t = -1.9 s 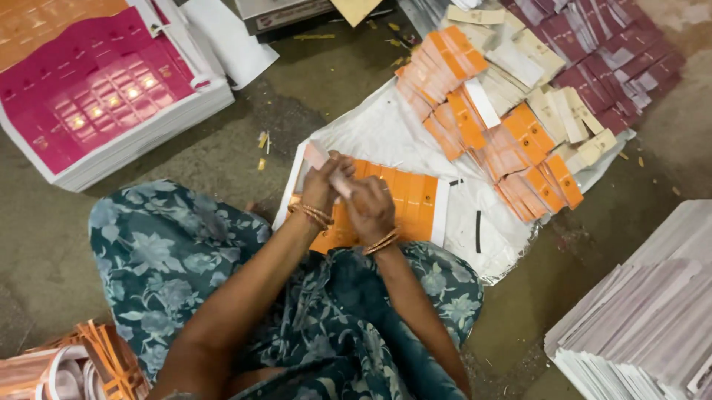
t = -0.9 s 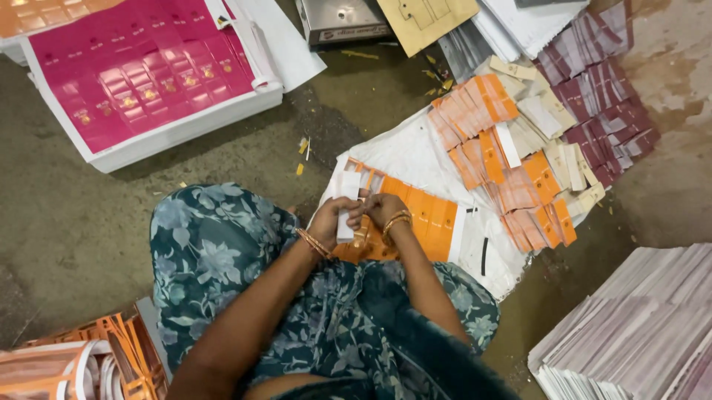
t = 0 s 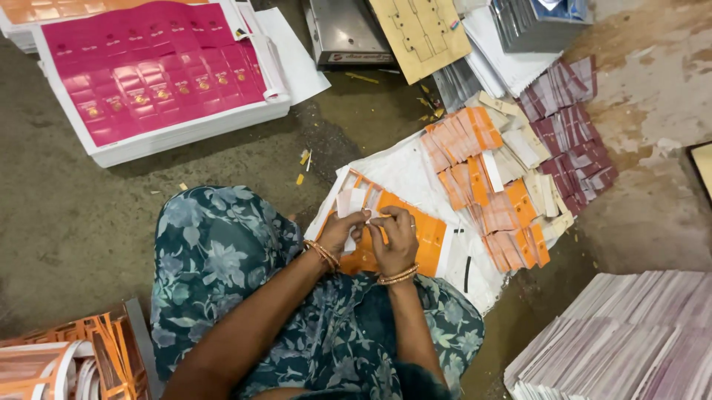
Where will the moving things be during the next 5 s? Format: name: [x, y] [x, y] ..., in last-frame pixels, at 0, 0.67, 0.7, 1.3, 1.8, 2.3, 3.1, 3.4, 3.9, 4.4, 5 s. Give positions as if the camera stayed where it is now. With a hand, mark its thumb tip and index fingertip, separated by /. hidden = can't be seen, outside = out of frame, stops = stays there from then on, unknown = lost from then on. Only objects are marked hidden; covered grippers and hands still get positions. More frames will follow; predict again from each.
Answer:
bundle of orange cards with white backs: [349, 217] [368, 231] [368, 231] [371, 235] [370, 234] [369, 234] [374, 234] [376, 241] [393, 245] [432, 258] [508, 209]
left hand: [368, 212]/[365, 220] [376, 212]/[382, 230] [372, 208]/[384, 231] [359, 198]/[382, 239] [364, 200]/[381, 238] [369, 204]/[378, 242] [375, 210]/[380, 246] [374, 213]/[378, 253] [397, 236]/[377, 235] [435, 271]/[413, 237] [404, 228]/[396, 208]
right hand: [374, 224]/[377, 222] [409, 229]/[409, 227] [412, 228]/[412, 226] [392, 220]/[391, 219] [388, 219]/[388, 219] [386, 218]/[398, 206] [396, 219]/[400, 207] [394, 221]/[408, 207] [414, 237]/[395, 244] [432, 248]/[430, 260] [498, 195]/[493, 200]

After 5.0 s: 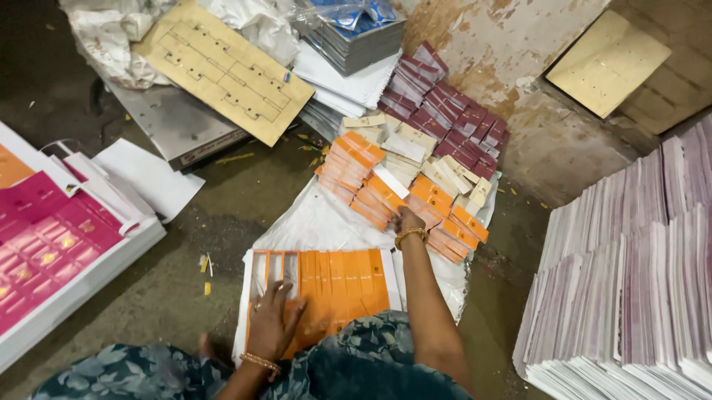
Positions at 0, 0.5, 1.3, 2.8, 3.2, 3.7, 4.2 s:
bundle of orange die-cut cards: hidden hidden [307, 281] [307, 281] [303, 282] [308, 283] [412, 250]
left hand: [301, 304]/[289, 285] [308, 302]/[294, 286] [302, 284]/[294, 287] [287, 249]/[304, 269] [294, 252]/[309, 269] [285, 260]/[303, 269] [295, 265]/[297, 275]
right hand: [401, 205]/[399, 212] [404, 202]/[412, 218] [325, 270]/[324, 249] [321, 245]/[323, 258] [323, 245]/[330, 260] [307, 266]/[316, 262] [426, 246]/[423, 253]

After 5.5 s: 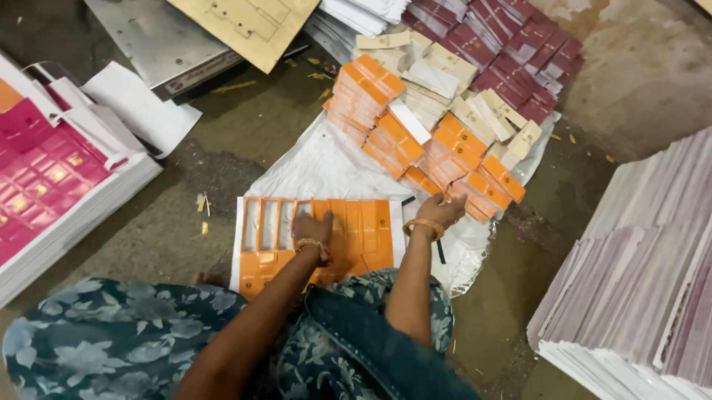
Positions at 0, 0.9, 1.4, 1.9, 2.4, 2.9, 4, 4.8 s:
bundle of orange die-cut cards: [322, 214] [322, 214] [322, 214] [317, 225] [315, 228] [389, 193] [423, 183] [422, 187]
left hand: [330, 214]/[309, 219] [311, 189]/[317, 206] [315, 186]/[313, 206] [305, 189]/[317, 217] [304, 199]/[325, 202] [298, 194]/[324, 206] [351, 226]/[315, 214] [343, 224]/[325, 230]
right hand: [442, 195]/[458, 194] [337, 210]/[333, 191] [341, 198]/[342, 198] [341, 184]/[347, 196] [313, 227]/[325, 216] [410, 191]/[410, 196] [435, 191]/[438, 205] [353, 196]/[360, 204]

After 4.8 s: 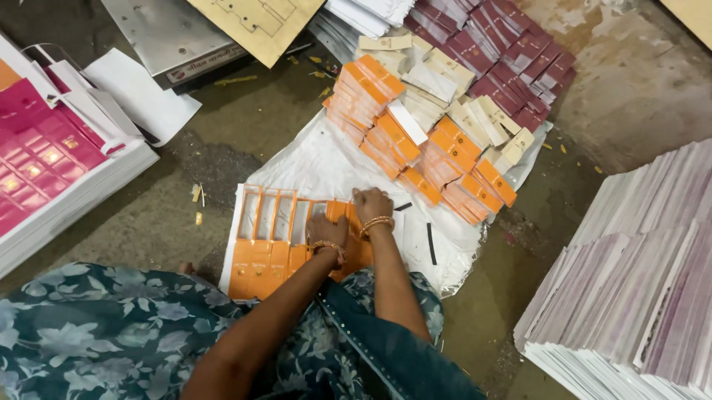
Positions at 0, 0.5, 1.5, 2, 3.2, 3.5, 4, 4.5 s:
bundle of orange die-cut cards: [336, 216] [336, 216] [333, 223] [346, 219] [343, 221] [338, 227] [332, 224] [306, 197]
left hand: [343, 217]/[326, 223] [331, 189]/[334, 219] [330, 197]/[342, 205] [321, 198]/[339, 205] [354, 218]/[357, 220] [352, 228]/[352, 230] [348, 224]/[346, 231] [317, 174]/[318, 189]
right hand: [354, 191]/[361, 199] [356, 185]/[359, 198] [328, 236]/[334, 218] [351, 206]/[352, 216] [359, 199]/[355, 207] [359, 195]/[358, 178] [345, 205]/[337, 192] [344, 207]/[324, 199]

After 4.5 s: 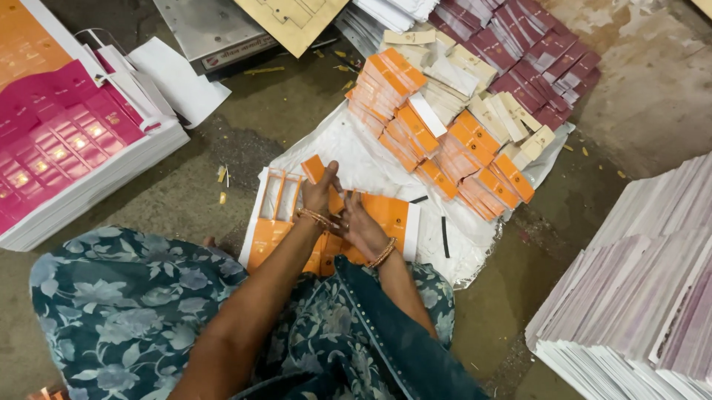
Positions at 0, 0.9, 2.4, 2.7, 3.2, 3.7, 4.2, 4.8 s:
bundle of orange die-cut cards: [323, 183] [383, 199] [446, 170] [441, 171] [438, 171] [444, 171] stops
left hand: [334, 163]/[334, 178] [378, 201]/[374, 205] [372, 214]/[360, 211] [375, 217]/[355, 201] [378, 215]/[360, 211] [375, 214]/[357, 212] [371, 209]/[354, 215] [365, 186]/[361, 200]
right hand: [358, 196]/[340, 190] [394, 195]/[394, 189] [455, 184]/[457, 182] [450, 186]/[453, 190] [440, 179]/[447, 190] [420, 189]/[422, 187] [418, 196]/[421, 197] [380, 183]/[386, 194]

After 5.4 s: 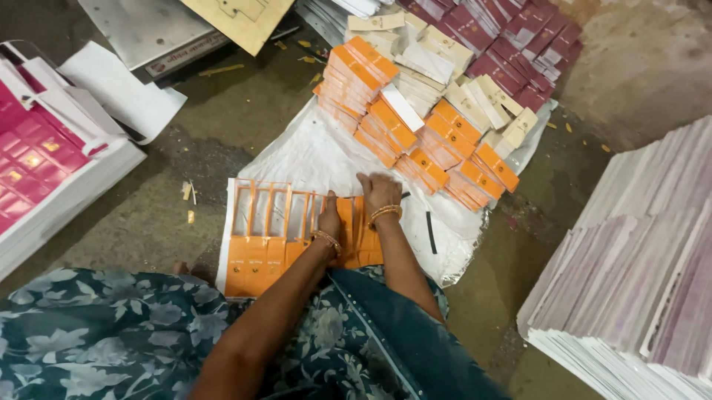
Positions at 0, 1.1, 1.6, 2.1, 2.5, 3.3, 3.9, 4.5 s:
bundle of orange die-cut cards: [346, 220] [412, 202] [410, 200] [373, 190] [380, 185] [427, 163] [431, 160] hidden
left hand: [330, 192]/[344, 217] [337, 205]/[346, 206] [353, 181]/[338, 173] [376, 182]/[368, 171] [366, 170]/[359, 180] [376, 218]/[352, 206] [356, 213]/[349, 213] [263, 196]/[256, 196]
right hand: [359, 174]/[368, 187] [428, 192]/[422, 203] [423, 193]/[420, 187] [370, 205]/[372, 206] [397, 190]/[399, 190] [442, 169]/[436, 183] [414, 192]/[413, 192] [335, 163]/[340, 161]

